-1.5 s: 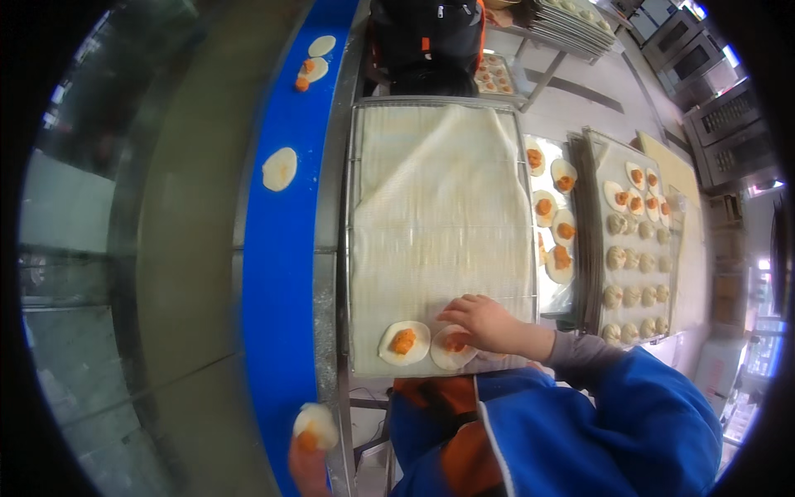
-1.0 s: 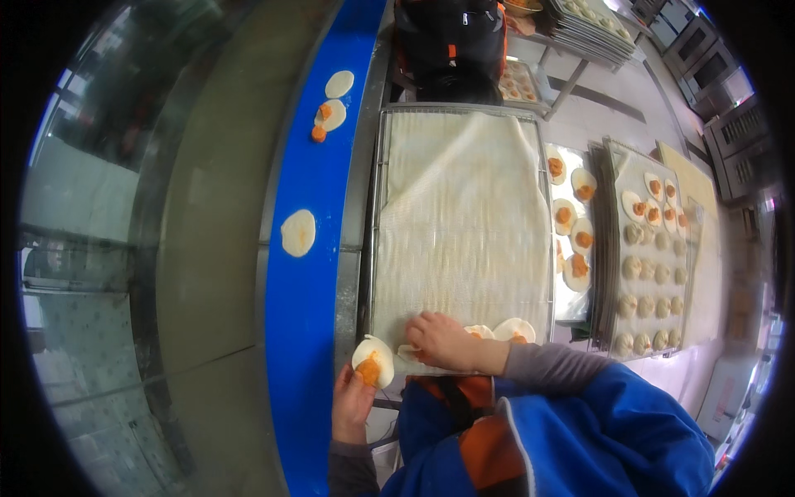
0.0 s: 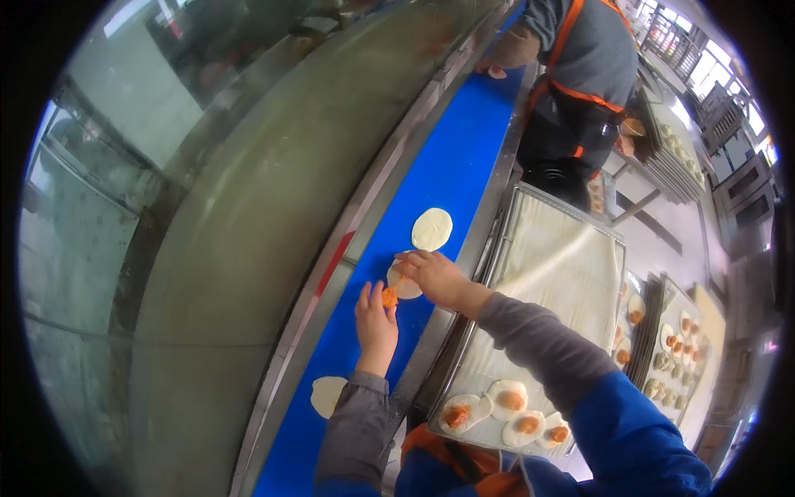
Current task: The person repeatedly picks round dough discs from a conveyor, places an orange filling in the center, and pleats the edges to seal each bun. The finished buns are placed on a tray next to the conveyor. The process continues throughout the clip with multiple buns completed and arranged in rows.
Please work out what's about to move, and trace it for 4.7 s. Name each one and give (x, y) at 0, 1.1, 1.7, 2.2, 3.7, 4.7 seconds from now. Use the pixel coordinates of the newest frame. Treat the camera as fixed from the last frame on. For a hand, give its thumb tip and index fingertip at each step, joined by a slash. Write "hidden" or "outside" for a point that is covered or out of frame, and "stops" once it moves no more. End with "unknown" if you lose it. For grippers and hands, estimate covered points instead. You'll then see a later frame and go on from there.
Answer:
dough disc with orange filling: (405, 276) (343, 414) (394, 469) (558, 394) (549, 391) (549, 391)
round dough disc: (431, 229) (382, 370) (483, 361) stops
dough disc with orange filling: hidden hidden (553, 120) (553, 120) (436, 215) (464, 353)
left hand: (391, 304)/(383, 287) (338, 422)/(322, 408) (369, 480)/(361, 449) (544, 386)/(546, 369) (421, 221)/(410, 208) (426, 359)/(423, 327)
right hand: (415, 277)/(395, 266) (390, 387)/(381, 361) (504, 411)/(494, 380) (549, 405)/(547, 402) (594, 422)/(595, 417) (596, 393)/(598, 381)

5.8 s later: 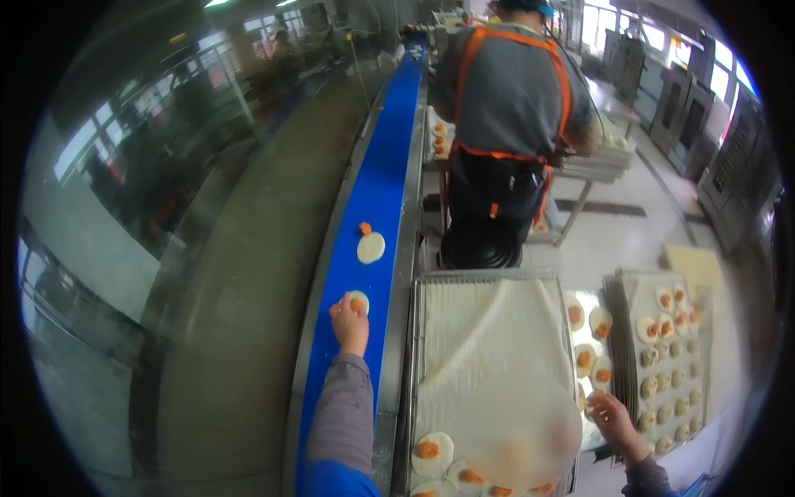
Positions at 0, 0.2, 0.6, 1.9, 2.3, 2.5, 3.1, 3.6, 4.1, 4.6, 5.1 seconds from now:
dough disc with orange filling: (538, 448) (560, 442) stops
dough disc with orange filling: (356, 303) (351, 328) (338, 385) outside outside outside (518, 441) hidden hidden hidden (501, 441)
round dough disc: (370, 247) (370, 247) (370, 247) (350, 471) (458, 451) (518, 422) (538, 419) stops
dough bun with orange filling: (647, 329) (647, 329) (647, 329) (647, 329) (647, 329) (647, 329) (647, 329) (647, 329) (641, 336) (654, 348) (652, 435)
left hand: (363, 309)/(350, 298) (366, 329)/(361, 323) (349, 390)/(337, 379) outside outside outside (507, 437)/(503, 410) (636, 349)/(631, 335) (633, 341)/(628, 326) (644, 333)/(640, 335) (647, 433)/(644, 425)
right hand: (592, 417)/(591, 404) (578, 402)/(574, 391) (416, 327)/(410, 317) (359, 462)/(347, 449) (462, 442)/(451, 417) (514, 419)/(508, 397) (589, 453)/(591, 438) (673, 448)/(673, 438) (678, 448)/(679, 440) (682, 428)/(680, 419) (646, 440)/(643, 434)

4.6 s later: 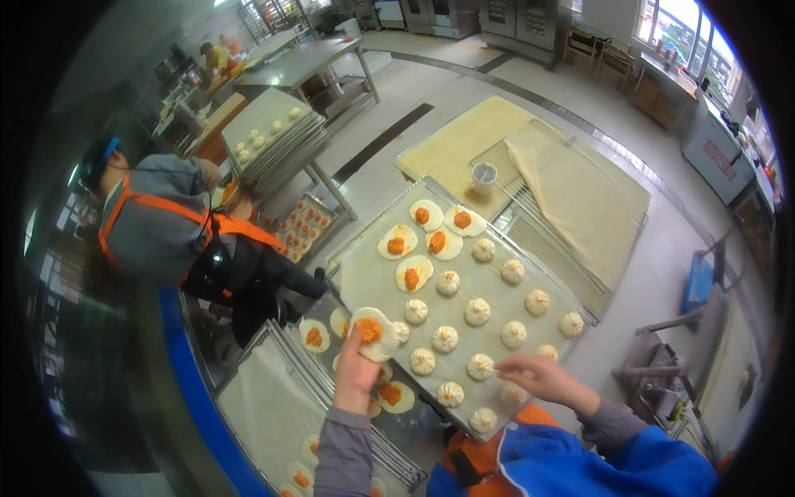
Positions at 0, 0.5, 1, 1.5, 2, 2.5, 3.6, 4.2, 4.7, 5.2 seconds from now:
dough bun with orange filling: (373, 333) (427, 428) (432, 448) (442, 453) (451, 451) (448, 451) (441, 449) (440, 451) (431, 462) (412, 472)
left hand: (353, 324)/(367, 316) (426, 423)/(427, 410) (438, 440)/(436, 430) (446, 440)/(447, 431) (457, 446)/(455, 432) (453, 443)/(453, 426) (446, 444)/(446, 427) (420, 437)/(438, 425) (413, 447)/(432, 435) (400, 460)/(419, 445)
right hand: (507, 378)/(498, 367) (447, 420)/(445, 411) (447, 436)/(445, 428) (453, 442)/(445, 435) (458, 447)/(450, 440) (457, 446)/(446, 437) (454, 442)/(441, 438) (454, 445)/(441, 444) (444, 451)/(426, 451) (427, 462)/(413, 459)

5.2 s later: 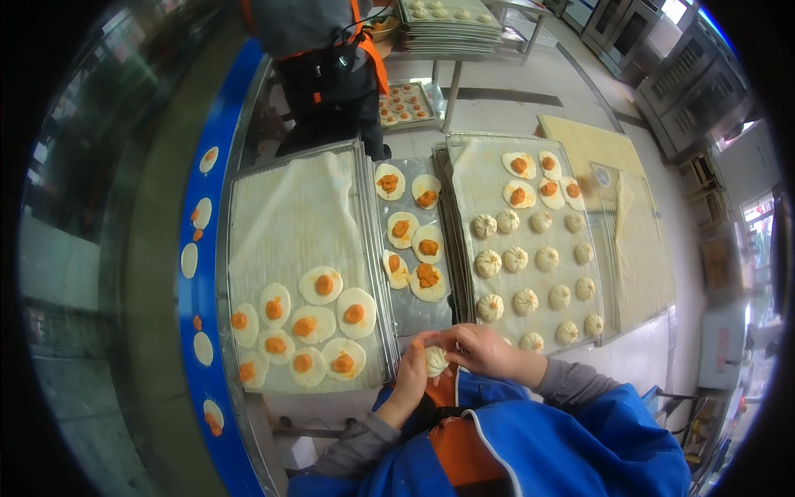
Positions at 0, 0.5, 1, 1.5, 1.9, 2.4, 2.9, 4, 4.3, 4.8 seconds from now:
dough bun with orange filling: (434, 360) (434, 362) (443, 366) (425, 351) (418, 356) (410, 326) (457, 291) (476, 268) (471, 276) (475, 280)
left hand: (419, 343)/(436, 340) (427, 352)/(439, 344) (426, 335)/(455, 358) (394, 344)/(420, 335) (391, 336)/(416, 339) (391, 306)/(410, 315) (438, 269)/(456, 278) (458, 246)/(475, 255) (452, 255)/(469, 263) (457, 259)/(473, 267)
right hand: (451, 357)/(443, 346) (451, 359)/(445, 351) (466, 366)/(450, 357) (442, 357)/(433, 347) (441, 362)/(425, 358) (425, 344)/(416, 334) (521, 202)/(518, 200) (514, 209)/(512, 210) (515, 210)/(514, 203) (519, 207)/(516, 193)

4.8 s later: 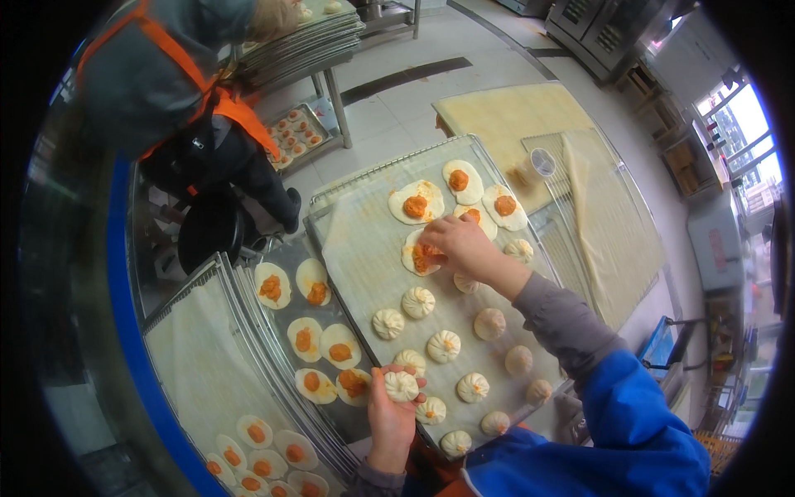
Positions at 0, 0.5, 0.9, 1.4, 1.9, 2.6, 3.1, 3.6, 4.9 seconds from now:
dough bun with orange filling: (401, 385) (408, 385) (405, 384) (406, 385) (404, 381) (400, 382) (396, 388) (392, 384) (432, 361)
left hand: (370, 370)/(395, 369) (378, 367)/(404, 367) (376, 367)/(401, 367) (375, 368)/(401, 367) (370, 363)/(399, 362) (370, 367)/(395, 365) (362, 374)/(390, 372) (359, 368)/(386, 366) (394, 345)/(427, 339)
right hand: (436, 259)/(425, 243) (440, 260)/(434, 252) (436, 286)/(432, 284) (431, 308)/(425, 299) (447, 263)/(442, 252) (427, 299)/(424, 295) (407, 332)/(397, 322) (446, 254)/(442, 246) (451, 366)/(444, 352)

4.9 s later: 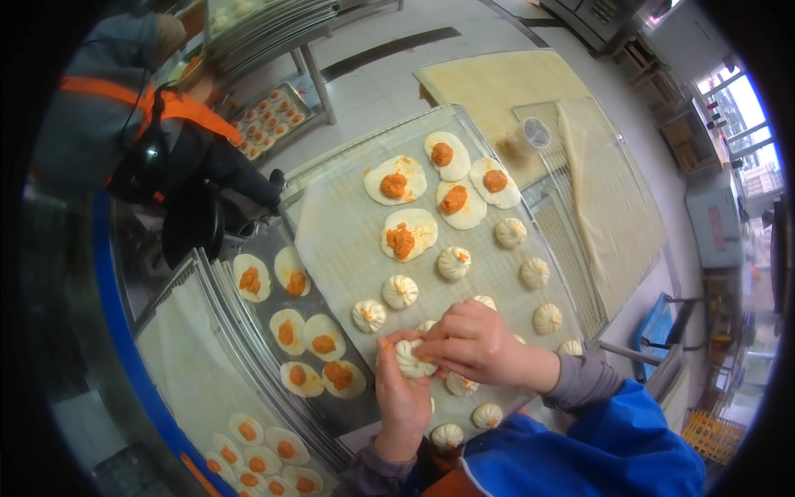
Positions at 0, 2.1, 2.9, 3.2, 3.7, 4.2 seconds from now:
dough bun with orange filling: (415, 358) (385, 372) (335, 267) stops
left hand: (373, 341)/(410, 334) (329, 368)/(362, 326) (304, 219)/(296, 200) (310, 222)/(305, 209) (309, 218)/(304, 213) (273, 204)/(267, 198)
right hand: (434, 364)/(425, 351) (398, 383)/(345, 343) (466, 148)/(458, 130) (478, 174)/(467, 157) (427, 222)/(423, 218) (415, 263)/(399, 249)

